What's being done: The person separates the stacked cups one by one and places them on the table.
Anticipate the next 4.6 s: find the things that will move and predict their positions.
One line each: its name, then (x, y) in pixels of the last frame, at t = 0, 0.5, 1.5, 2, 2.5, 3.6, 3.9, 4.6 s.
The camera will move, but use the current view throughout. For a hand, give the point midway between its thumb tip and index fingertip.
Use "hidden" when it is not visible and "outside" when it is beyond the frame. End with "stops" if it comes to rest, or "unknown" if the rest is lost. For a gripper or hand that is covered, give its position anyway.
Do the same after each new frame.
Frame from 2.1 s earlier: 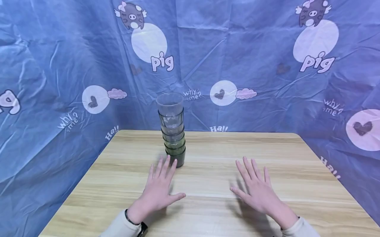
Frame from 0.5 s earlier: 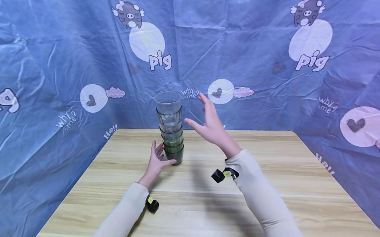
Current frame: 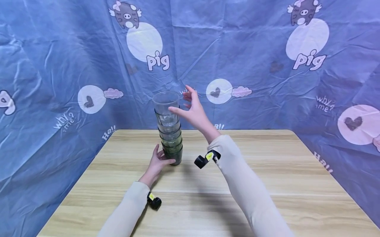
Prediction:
clear plastic cup: (166, 106) (166, 106) (166, 101) (168, 93) (182, 88) (209, 107) (213, 115) (227, 126)
right hand: (182, 95) (172, 97) (170, 95) (174, 85) (188, 79) (215, 101) (219, 109) (235, 123)

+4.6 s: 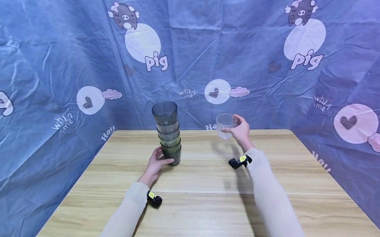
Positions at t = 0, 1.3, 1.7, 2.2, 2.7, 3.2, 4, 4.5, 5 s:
clear plastic cup: (226, 126) (252, 142) stops
right hand: (233, 123) (262, 137) (263, 138) (266, 137) (270, 129) (255, 119) (222, 113) (205, 112) (187, 111)

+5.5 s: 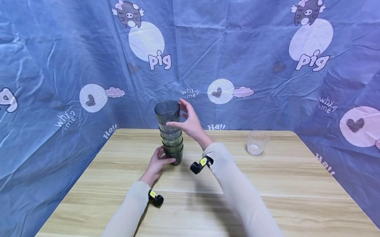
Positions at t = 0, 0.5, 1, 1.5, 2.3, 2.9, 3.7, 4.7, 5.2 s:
smoky gray plastic cup: (168, 115) (168, 115) (168, 115) (167, 110) (175, 100) (193, 100) (214, 112) (230, 131) (232, 140)
right hand: (177, 110) (174, 111) (174, 111) (173, 105) (183, 95) (199, 95) (221, 107) (239, 128) (241, 137)

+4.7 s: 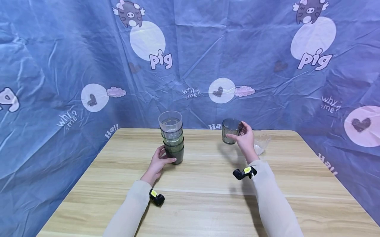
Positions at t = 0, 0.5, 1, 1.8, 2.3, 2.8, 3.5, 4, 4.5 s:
smoky gray plastic cup: (232, 131) (233, 140) stops
right hand: (240, 128) (242, 136) (240, 139) (242, 139) (240, 128) (224, 118) (195, 114) (179, 116) (176, 118)

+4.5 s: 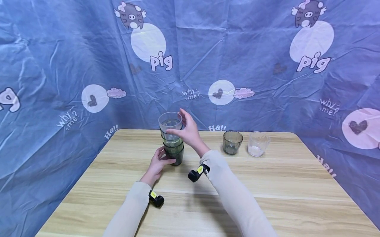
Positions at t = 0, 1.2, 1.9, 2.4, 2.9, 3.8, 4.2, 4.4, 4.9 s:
clear plastic cup: (171, 124) (171, 118) (176, 110) (188, 109) (203, 115) (206, 134) (203, 139) (203, 141) (204, 143)
right hand: (176, 119) (177, 111) (183, 103) (196, 102) (211, 108) (213, 128) (211, 134) (210, 135) (211, 138)

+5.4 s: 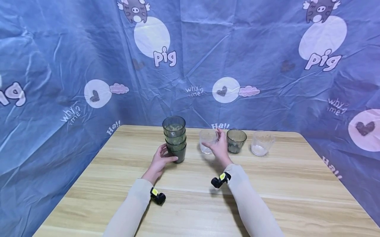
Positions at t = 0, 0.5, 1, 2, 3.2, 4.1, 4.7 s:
smoky gray plastic cup: (174, 128) (174, 128) (174, 128) (174, 128) (175, 124) (189, 116) (209, 117)
right hand: (214, 136) (211, 125) (195, 119) (179, 125) (180, 119) (196, 110) (218, 112)

